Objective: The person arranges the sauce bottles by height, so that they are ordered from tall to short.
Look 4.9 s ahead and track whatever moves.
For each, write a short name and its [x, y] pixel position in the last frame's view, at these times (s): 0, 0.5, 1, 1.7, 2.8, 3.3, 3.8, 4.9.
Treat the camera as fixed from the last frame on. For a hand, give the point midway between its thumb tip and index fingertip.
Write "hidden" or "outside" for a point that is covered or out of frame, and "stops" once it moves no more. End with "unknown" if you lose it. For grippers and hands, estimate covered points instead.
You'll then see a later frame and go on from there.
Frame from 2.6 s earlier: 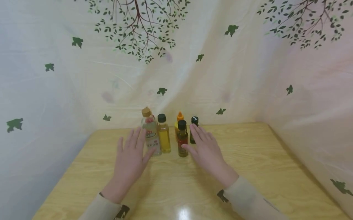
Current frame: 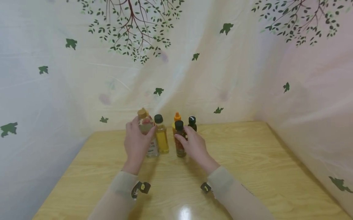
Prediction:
clear vinegar bottle with tan cap: [148, 133] [146, 134] [140, 135] [125, 129] [115, 128] stops
left hand: [148, 122] [147, 123] [138, 123] [122, 116] [114, 115] [113, 116] [112, 116] [125, 114]

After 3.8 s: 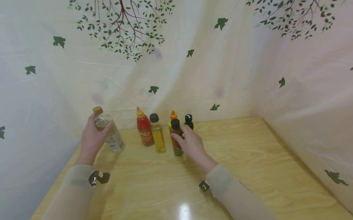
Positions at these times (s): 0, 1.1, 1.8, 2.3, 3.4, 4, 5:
red ketchup squeeze bottle: [145, 128] [145, 128] [145, 128] [145, 128] [143, 127] [140, 126] [126, 131]
left hand: [106, 116] [120, 114] [135, 116] [142, 121] [145, 123] [142, 123] [128, 127]

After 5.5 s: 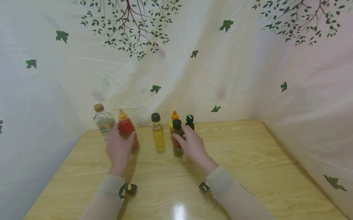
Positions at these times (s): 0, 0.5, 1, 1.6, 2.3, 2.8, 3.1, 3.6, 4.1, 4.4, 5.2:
left hand: [127, 129] [127, 129] [127, 129] [126, 128] [122, 126] [136, 119] [149, 116] [157, 116] [159, 117] [158, 117] [150, 110]

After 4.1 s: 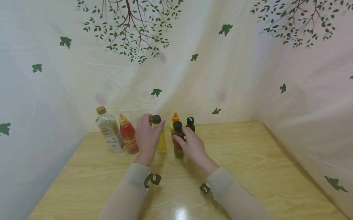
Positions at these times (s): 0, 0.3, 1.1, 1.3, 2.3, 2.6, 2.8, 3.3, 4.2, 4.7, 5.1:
yellow oil bottle with dark cap: [160, 135] [160, 135] [155, 131] [150, 130] [144, 133] stops
left hand: [160, 119] [159, 120] [151, 113] [147, 112] [142, 115] stops

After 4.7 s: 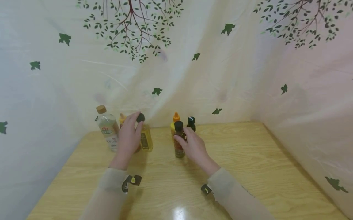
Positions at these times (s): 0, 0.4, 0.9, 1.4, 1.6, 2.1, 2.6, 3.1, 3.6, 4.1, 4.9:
olive-colored bottle with red label: [179, 140] [179, 139] [179, 139] [178, 139] [176, 139] [166, 134] [159, 132] [157, 132] stops
right hand: [177, 134] [176, 134] [177, 134] [176, 134] [174, 133] [163, 126] [156, 125] [155, 125] [155, 124] [154, 123] [162, 121]

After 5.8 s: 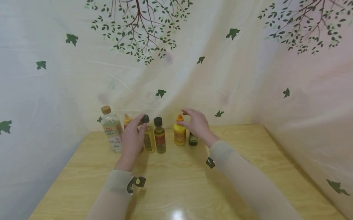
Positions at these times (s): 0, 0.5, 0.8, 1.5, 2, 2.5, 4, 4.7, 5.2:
yellow mustard squeeze bottle: [180, 131] [180, 130] [181, 130] [178, 136] [174, 139] stops
right hand: [179, 116] [178, 121] [179, 120] [175, 124] [172, 126] [172, 128] [188, 119] [194, 126] [194, 131]

